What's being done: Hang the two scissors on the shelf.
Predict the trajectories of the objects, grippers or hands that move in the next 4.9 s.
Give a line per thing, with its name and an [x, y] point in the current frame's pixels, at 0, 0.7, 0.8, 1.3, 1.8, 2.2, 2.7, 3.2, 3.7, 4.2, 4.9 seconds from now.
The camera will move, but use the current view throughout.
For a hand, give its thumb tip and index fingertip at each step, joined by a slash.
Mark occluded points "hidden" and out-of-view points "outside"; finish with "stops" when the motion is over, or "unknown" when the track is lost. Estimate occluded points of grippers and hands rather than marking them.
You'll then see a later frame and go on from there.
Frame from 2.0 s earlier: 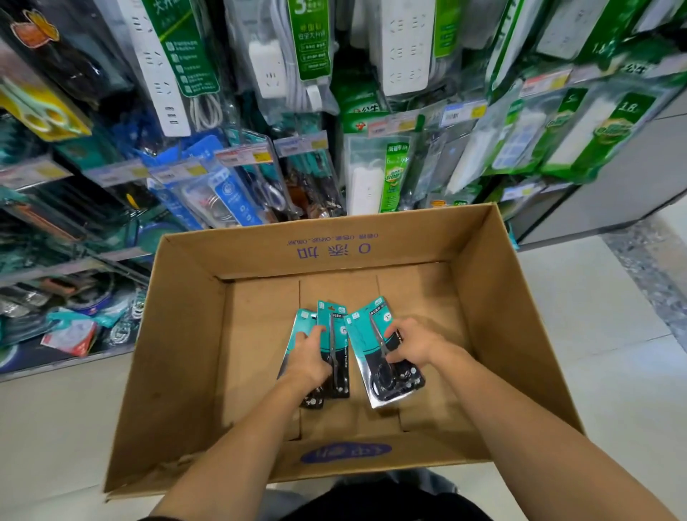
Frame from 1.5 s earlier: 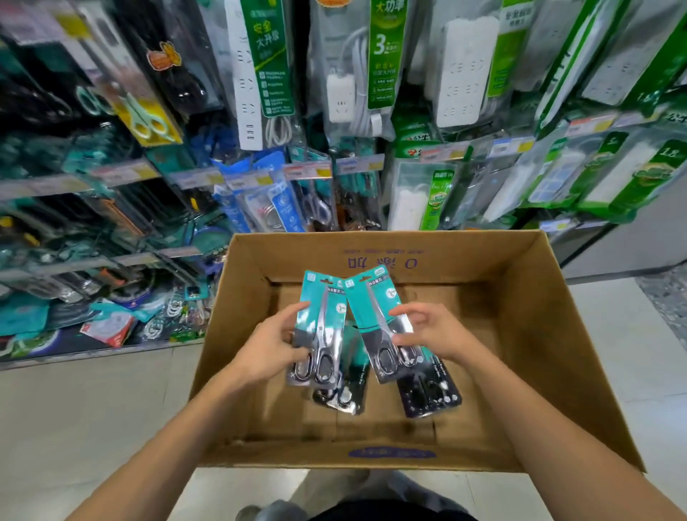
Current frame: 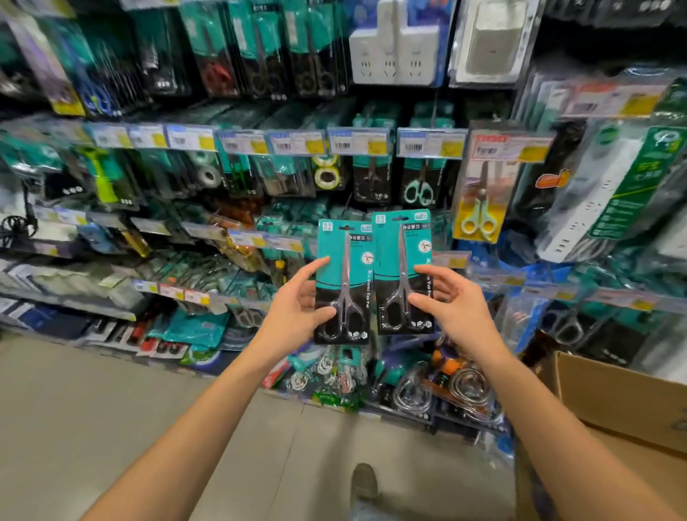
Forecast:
scissors in teal and black pack: [343, 281] [370, 212] [370, 209] [367, 205] [364, 202] [364, 197] [366, 193] [367, 199] [354, 192] [357, 181] [364, 175]
scissors in teal and black pack: [404, 273] [422, 216] [424, 210] [424, 204] [425, 204] [424, 192] [429, 176] [430, 168] stops
left hand: [336, 308]/[330, 257] [361, 235]/[361, 197] [361, 233]/[361, 194] [358, 229]/[359, 190] [353, 226]/[355, 188] [353, 221]/[356, 183] [356, 216]/[358, 179] [358, 221]/[359, 185] [346, 218]/[343, 182] [349, 210]/[347, 171] [355, 208]/[355, 172]
right hand: [408, 296]/[411, 269] [423, 230]/[430, 208] [425, 225]/[431, 202] [423, 219]/[430, 196] [424, 218]/[432, 194] [423, 206]/[432, 183] [427, 188]/[441, 183] [412, 205]/[417, 196] [362, 223]/[363, 203] [364, 212]/[365, 189] [370, 200]/[373, 181]

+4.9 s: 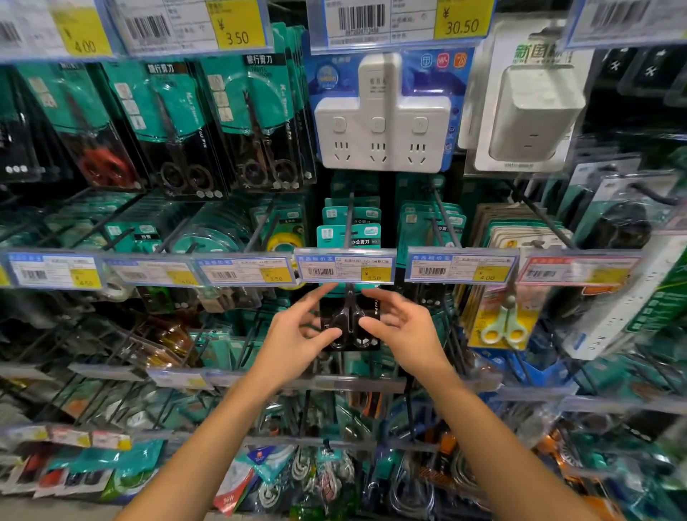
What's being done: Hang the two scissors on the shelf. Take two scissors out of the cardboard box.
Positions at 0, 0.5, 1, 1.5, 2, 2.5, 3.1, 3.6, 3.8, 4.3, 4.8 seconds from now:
scissors in teal and black pack: [350, 288] [350, 266] stops
left hand: [339, 329]/[335, 283] [338, 304]/[328, 282] [354, 368]/[345, 325] outside outside outside outside outside outside outside outside
right hand: [361, 320]/[361, 292] [371, 289]/[364, 274] [370, 371]/[383, 323] outside outside outside outside outside outside outside outside

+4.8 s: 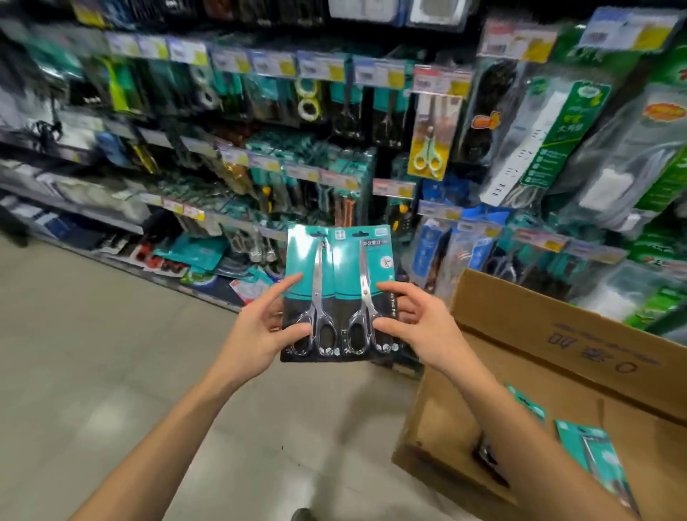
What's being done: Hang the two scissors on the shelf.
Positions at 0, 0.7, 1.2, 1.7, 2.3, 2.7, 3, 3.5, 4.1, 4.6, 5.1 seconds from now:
scissors in teal and black pack: [313, 293] [284, 224] [322, 164] [331, 149] [340, 139] [336, 141] [336, 142] [329, 139] [325, 141] [327, 119] [335, 115]
scissors in teal and black pack: [364, 292] [328, 218] [365, 155] [373, 137] [378, 131] [384, 128] [389, 127] [394, 117] [398, 111] stops
left hand: [310, 330]/[301, 280] [268, 242]/[265, 199] [309, 168]/[312, 136] [317, 154]/[320, 122] [329, 149]/[330, 110] [323, 149]/[326, 118] [323, 151]/[327, 120] [316, 149]/[321, 120] [314, 151]/[318, 122] [315, 136]/[316, 103] [321, 134]/[323, 103]
right hand: [370, 322]/[374, 286] [330, 241]/[333, 211] [363, 172]/[371, 149] [369, 154]/[378, 128] [375, 147]/[384, 120] [378, 141]/[388, 117] [384, 138]/[395, 119] [388, 133]/[396, 119] [323, 153]/[329, 134] [324, 136]/[330, 115] [334, 129]/[340, 110]

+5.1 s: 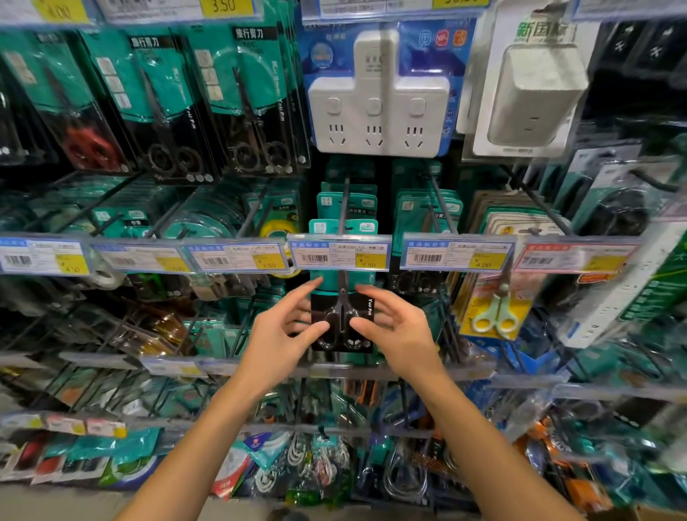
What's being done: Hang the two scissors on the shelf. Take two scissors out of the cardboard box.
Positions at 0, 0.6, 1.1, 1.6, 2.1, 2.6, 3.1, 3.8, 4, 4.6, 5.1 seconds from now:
scissors in teal and black pack: [342, 286] [346, 259] stops
left hand: [326, 323]/[320, 276] [324, 296]/[320, 269] [343, 334]/[334, 289] outside/[365, 493] outside outside outside outside outside outside outside
right hand: [353, 319]/[356, 286] [354, 294]/[360, 263] [358, 344]/[379, 300] outside/[424, 499] outside outside outside outside outside outside outside

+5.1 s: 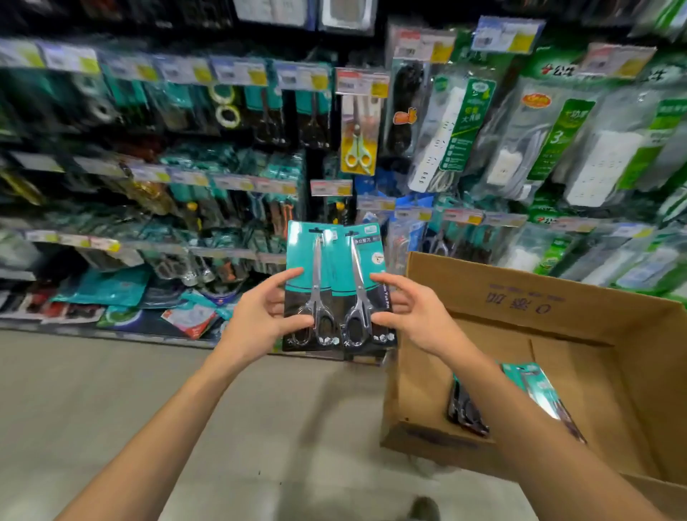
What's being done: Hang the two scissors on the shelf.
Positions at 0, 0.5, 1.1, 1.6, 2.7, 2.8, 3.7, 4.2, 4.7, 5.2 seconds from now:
scissors in teal and black pack: [315, 287] [232, 250] [249, 163] [258, 147] [254, 141] [255, 141] [258, 138] [249, 126] [248, 128] [251, 116]
scissors in teal and black pack: [364, 287] [285, 245] [290, 161] [306, 143] [314, 130] [316, 128] [321, 113] stops
left hand: [309, 326]/[304, 276] [232, 283]/[221, 238] [247, 183]/[242, 148] [253, 169]/[248, 134] [250, 161]/[247, 128] [250, 162]/[247, 128] [254, 161]/[251, 131] [247, 151]/[241, 117] [247, 153]/[241, 120] [249, 146]/[245, 114]
right hand: [373, 319]/[370, 278] [297, 269]/[292, 236] [295, 179]/[297, 149] [308, 158]/[313, 128] [314, 142]/[322, 116] [316, 142]/[323, 119] [279, 147]/[283, 134] [257, 152]/[258, 129] [256, 154]/[259, 127] [260, 147]/[264, 124]

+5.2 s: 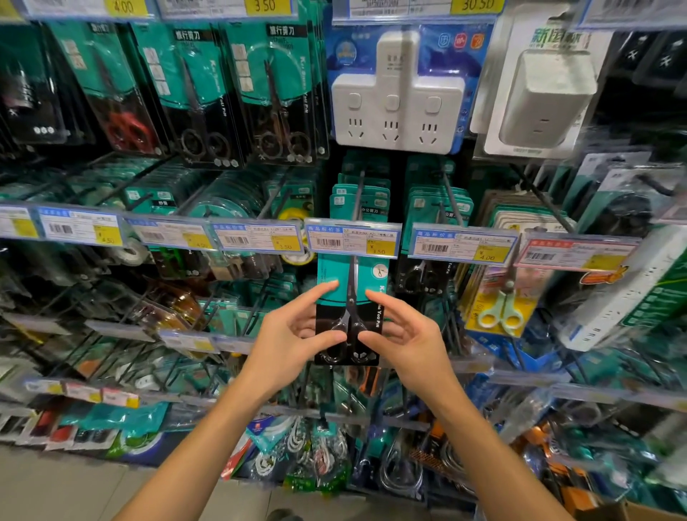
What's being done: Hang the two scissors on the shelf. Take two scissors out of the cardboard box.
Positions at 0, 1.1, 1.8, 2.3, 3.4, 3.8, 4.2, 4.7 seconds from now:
scissors in teal and black pack: [352, 292] [355, 259] [360, 256] [360, 256] hidden hidden hidden hidden
left hand: [344, 335]/[337, 282] [336, 290]/[334, 253] [361, 357]/[355, 306] outside outside outside outside outside
right hand: [363, 335]/[367, 295] [365, 293]/[369, 263] [368, 372]/[380, 325] outside outside outside outside outside

